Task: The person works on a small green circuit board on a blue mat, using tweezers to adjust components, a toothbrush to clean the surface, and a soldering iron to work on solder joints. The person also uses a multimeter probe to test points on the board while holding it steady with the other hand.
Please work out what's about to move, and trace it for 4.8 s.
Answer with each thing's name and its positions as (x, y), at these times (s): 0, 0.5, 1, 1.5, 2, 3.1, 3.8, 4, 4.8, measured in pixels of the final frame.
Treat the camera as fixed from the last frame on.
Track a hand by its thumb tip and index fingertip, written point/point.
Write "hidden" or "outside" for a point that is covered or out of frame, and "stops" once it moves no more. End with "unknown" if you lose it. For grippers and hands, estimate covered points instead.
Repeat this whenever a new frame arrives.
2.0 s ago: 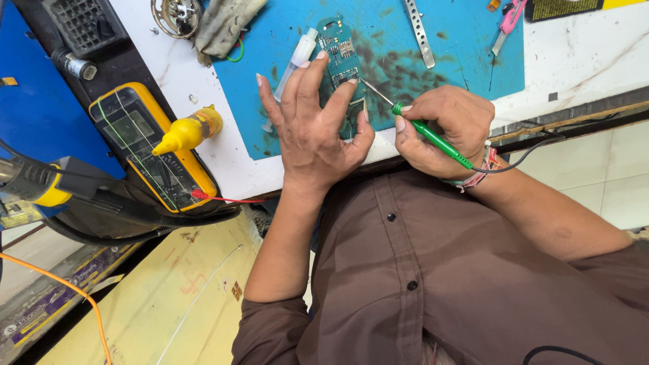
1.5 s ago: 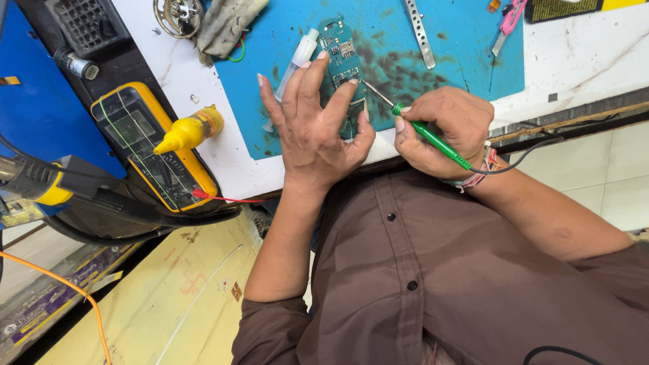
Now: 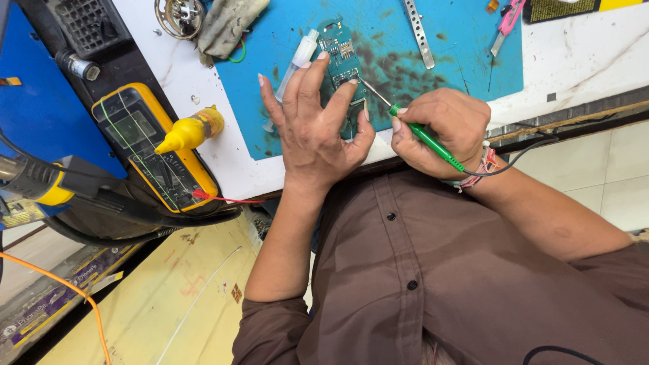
green soldering iron: (419, 132) (422, 129) (429, 122) (429, 122) (429, 122) (437, 112) stops
right hand: (397, 120)/(407, 113) (399, 118)/(412, 109) (407, 109)/(420, 105) (404, 109)/(418, 106) (404, 109)/(418, 106) (413, 105)/(426, 100) (410, 104)/(423, 100) stops

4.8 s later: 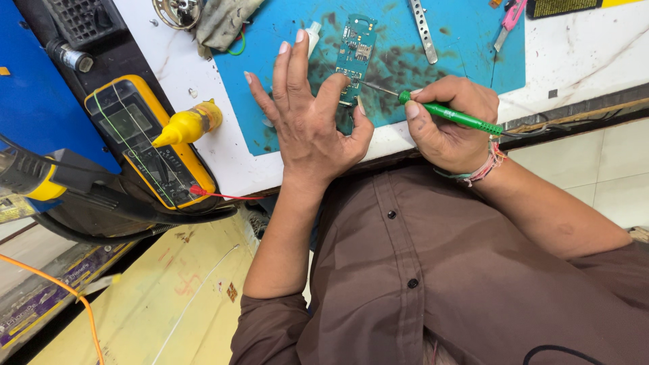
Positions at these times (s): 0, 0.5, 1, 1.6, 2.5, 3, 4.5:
green soldering iron: (435, 109) (431, 116) (428, 121) (426, 123) (436, 118) (438, 106) (437, 127)
small green circuit board: (354, 61) (353, 60) (353, 60) (353, 61) (352, 61) (354, 66) (348, 77)
right hand: (411, 102)/(421, 96) (405, 109)/(419, 104) (402, 114)/(416, 106) (400, 116)/(414, 107) (411, 106)/(423, 101) (418, 96)/(429, 86) (413, 112)/(426, 107)

